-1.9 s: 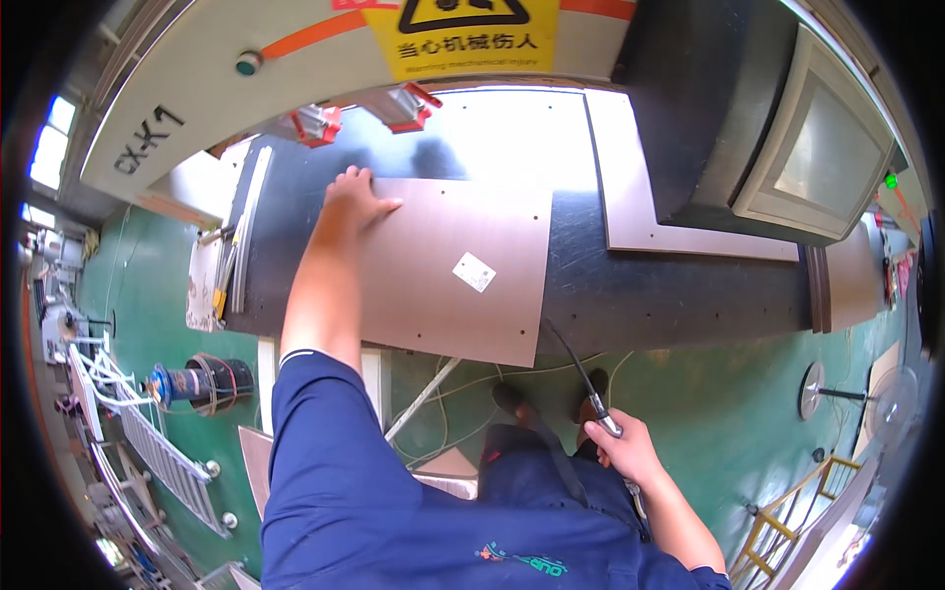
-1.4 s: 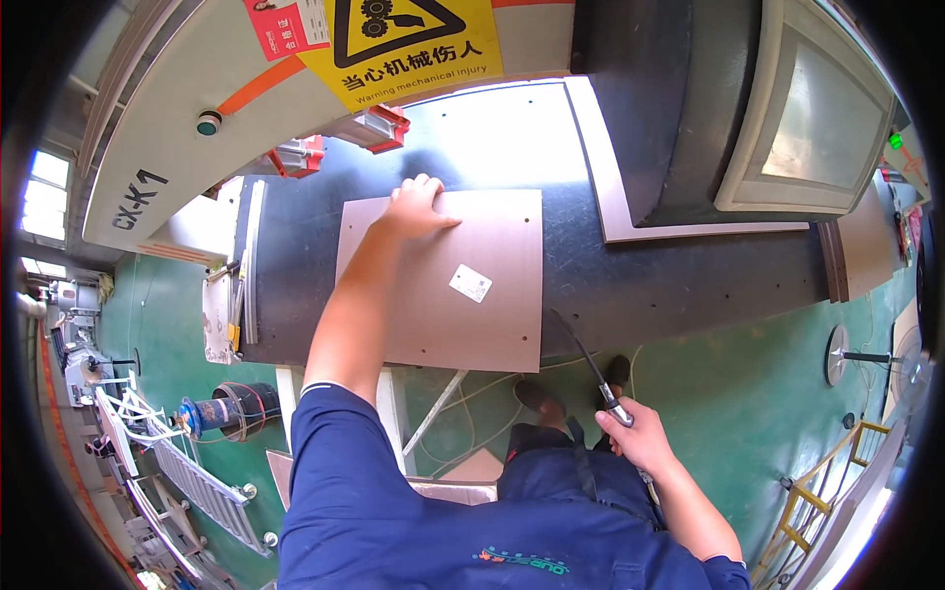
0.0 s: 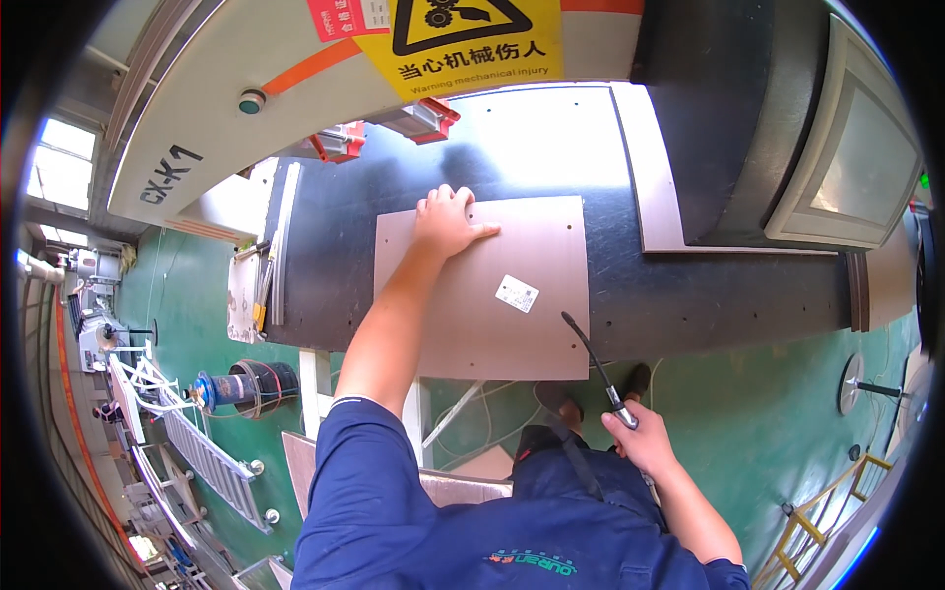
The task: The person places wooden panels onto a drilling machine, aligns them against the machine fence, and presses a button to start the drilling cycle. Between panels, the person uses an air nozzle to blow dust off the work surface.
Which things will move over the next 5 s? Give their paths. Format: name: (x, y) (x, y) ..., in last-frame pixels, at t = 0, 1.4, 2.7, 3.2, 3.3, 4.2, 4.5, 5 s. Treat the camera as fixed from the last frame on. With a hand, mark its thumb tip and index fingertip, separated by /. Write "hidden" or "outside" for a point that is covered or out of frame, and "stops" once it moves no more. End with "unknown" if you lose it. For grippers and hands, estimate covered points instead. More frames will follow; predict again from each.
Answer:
small square wooden panel with label: (484, 286) (457, 289) (435, 268) (407, 240) (404, 231) (401, 201) stops
air blow gun with long black nozzle: (617, 403) (607, 410) (605, 390) (590, 338) (584, 338) (577, 364) (591, 367) (626, 376)
left hand: (495, 228)/(469, 202) (386, 273)/(373, 292) (452, 365)/(428, 328) (422, 323)/(402, 286) (417, 314)/(397, 277) (404, 267)/(385, 233) (369, 173)/(319, 142) (309, 136)/(266, 101)
right hand: (606, 418)/(618, 431) (595, 425)/(610, 437) (594, 405)/(608, 419) (578, 352)/(598, 369) (573, 355)/(595, 369) (567, 380)/(582, 390) (582, 387)/(595, 399) (616, 392)/(627, 406)

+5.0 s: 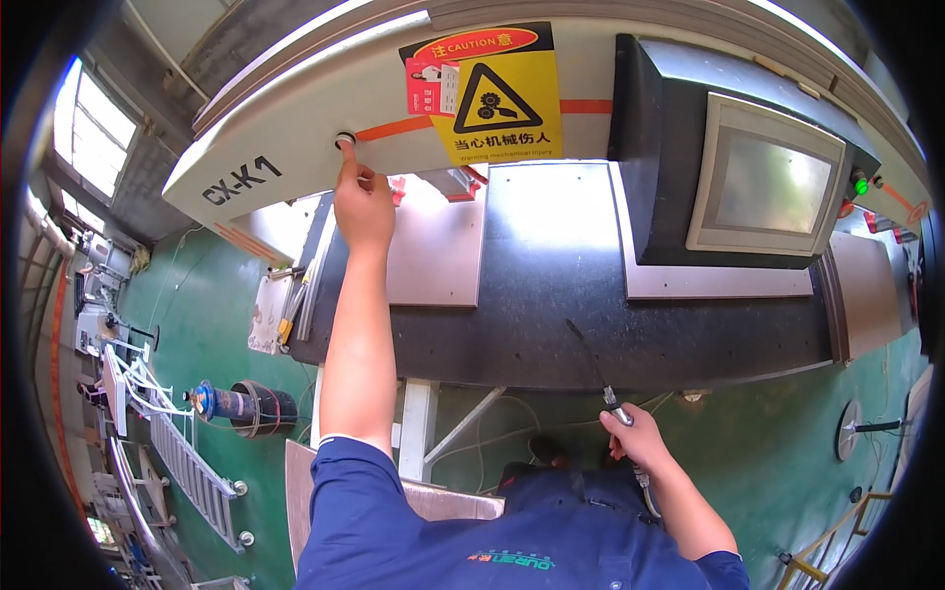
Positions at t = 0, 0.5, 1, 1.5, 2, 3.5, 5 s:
large rectangular wooden panel with label: (709, 274) (709, 274) (709, 274) (709, 274) (709, 274) (661, 346) (797, 373)
air blow gun with long black nozzle: (613, 403) (599, 414) (618, 412) (684, 406) (776, 423) (791, 342) (854, 455)
left hand: (378, 177)/(348, 142) (416, 273)/(407, 244) (497, 434)/(485, 414) (577, 472)/(567, 456) (632, 411)/(625, 394) (532, 397)/(525, 403) (701, 364)/(705, 364)
right hand: (603, 415)/(613, 430) (592, 427)/(602, 439) (612, 425)/(621, 437) (679, 418)/(685, 431) (769, 428)/(764, 440) (781, 355)/(783, 357) (843, 456)/(841, 455)

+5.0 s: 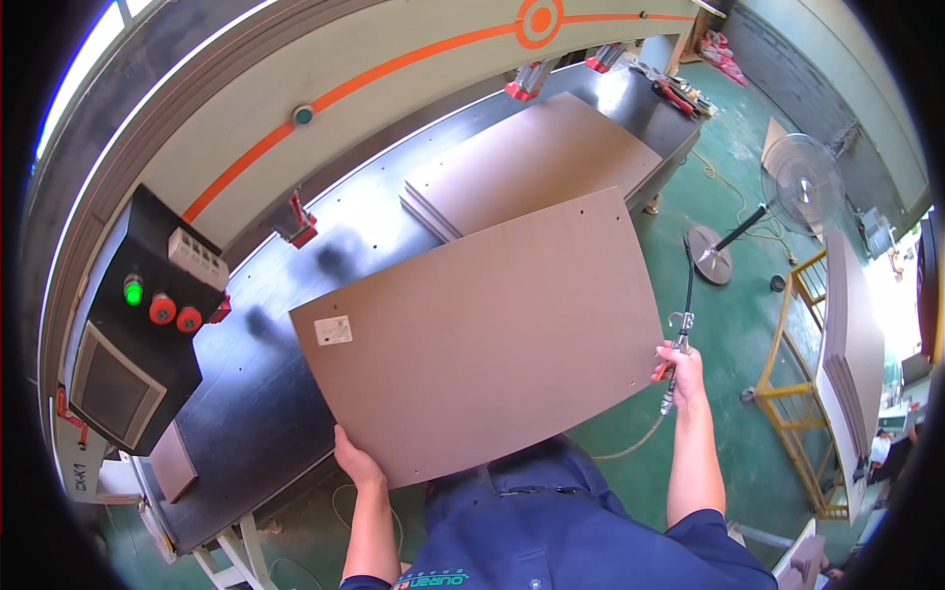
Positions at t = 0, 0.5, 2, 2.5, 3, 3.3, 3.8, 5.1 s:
large rectangular wooden panel with label: (487, 336) (529, 293) (525, 228) (513, 240) (507, 234) (514, 220) (535, 189) (515, 187)
air blow gun with long black nozzle: (684, 332) (694, 266) (671, 249) (670, 305) (587, 318) (619, 262) (638, 198) (457, 380)
left hand: (335, 426)/(355, 415) (390, 381)/(406, 378) (561, 330)/(557, 341) (414, 347)/(414, 347) (400, 323)/(402, 322) (399, 269)/(379, 272) (439, 230)/(413, 232) (350, 494)/(339, 496)
right hand: (662, 348)/(664, 343) (680, 282)/(683, 286) (653, 265)/(659, 266) (653, 314)/(649, 306) (570, 339)/(571, 329) (600, 274)/(606, 263) (621, 209)/(629, 211) (471, 391)/(477, 369)

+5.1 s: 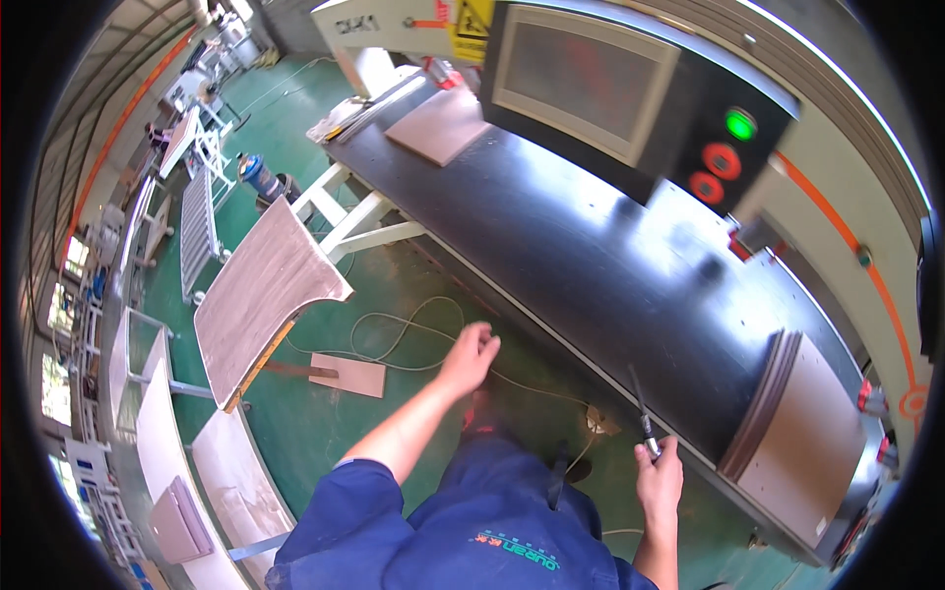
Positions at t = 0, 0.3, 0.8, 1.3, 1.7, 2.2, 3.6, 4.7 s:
small square wooden panel with label: (443, 124) (443, 124) (434, 126) (448, 184) (464, 208) (474, 216) (491, 239) (450, 213)
air blow gun with long black nozzle: (648, 434) (618, 380) (574, 318) (543, 301) (551, 305) (555, 320) (565, 374) (583, 289)
left hand: (496, 341)/(486, 327) (456, 187)/(441, 172) (469, 191)/(463, 169) (440, 218)/(428, 202) (447, 256)/(433, 250) (466, 204)/(462, 185) (440, 243)/(443, 235) (401, 275)/(397, 277)
right hand: (641, 449)/(660, 449) (604, 397)/(622, 401) (565, 330)/(573, 337) (533, 311)/(544, 320) (538, 312)/(543, 323) (542, 323)/(546, 333) (551, 373)/(547, 385) (571, 294)/(571, 305)

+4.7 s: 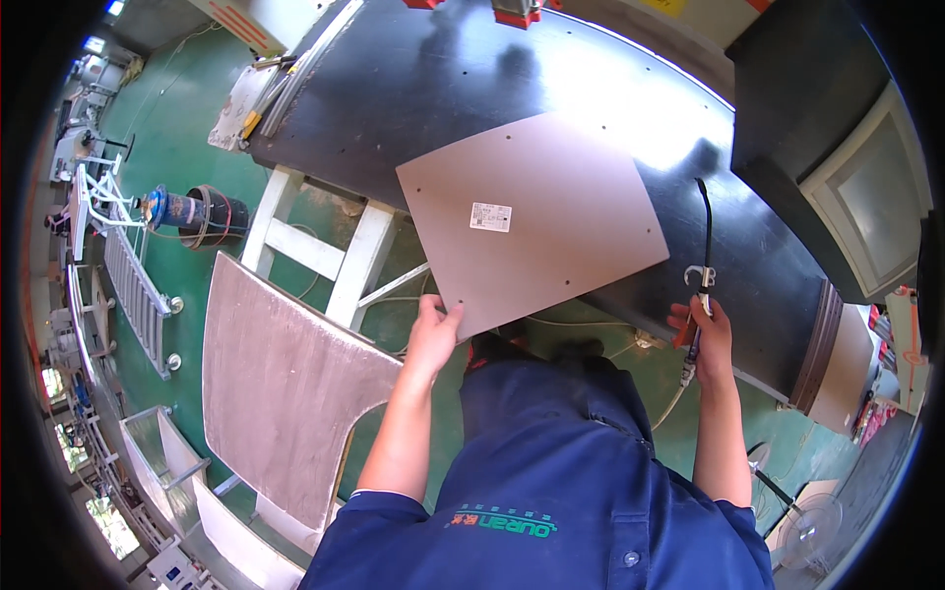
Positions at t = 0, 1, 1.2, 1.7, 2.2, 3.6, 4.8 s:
small square wooden panel with label: (529, 218) (494, 196) (489, 168) (455, 100) (430, 74) (445, 63) (449, 57)
air blow gun with long black nozzle: (703, 286) (670, 300) (671, 300) (667, 309) (663, 350) (640, 345) (646, 339)
left hand: (459, 305)/(446, 301) (482, 296)/(483, 300) (499, 270)/(470, 246) (469, 152)/(451, 121) (427, 111)/(417, 84) (470, 112)/(441, 83) outside
right hand: (696, 297)/(688, 302) (663, 315)/(659, 317) (664, 314)/(661, 316) (660, 322)/(657, 325) (654, 359)/(654, 365) (632, 363)/(628, 364) (635, 355)/(635, 355)

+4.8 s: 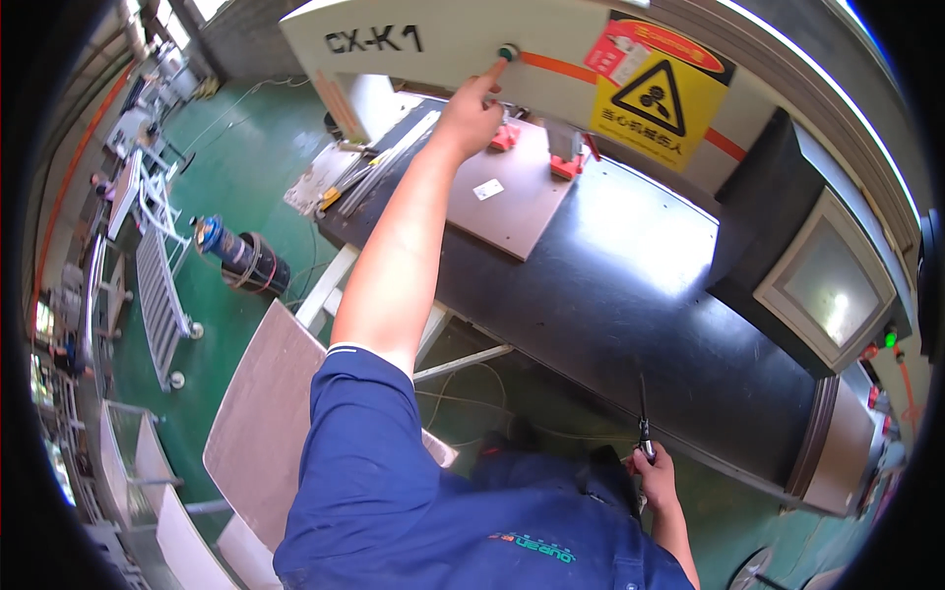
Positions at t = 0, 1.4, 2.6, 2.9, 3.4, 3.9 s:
air blow gun with long black nozzle: (645, 438) (635, 332) (577, 406) (574, 426) (585, 427) (617, 422)
left hand: (498, 105)/(501, 63) (513, 538)/(515, 538) (449, 558)/(452, 556) (445, 558)/(448, 556) (435, 550)/(438, 547) (452, 541)/(453, 538)
right hand: (635, 452)/(635, 452) (632, 336)/(639, 346) (574, 410)/(579, 421) (572, 431)/(577, 442) (579, 433)/(583, 440) (606, 430)/(608, 432)

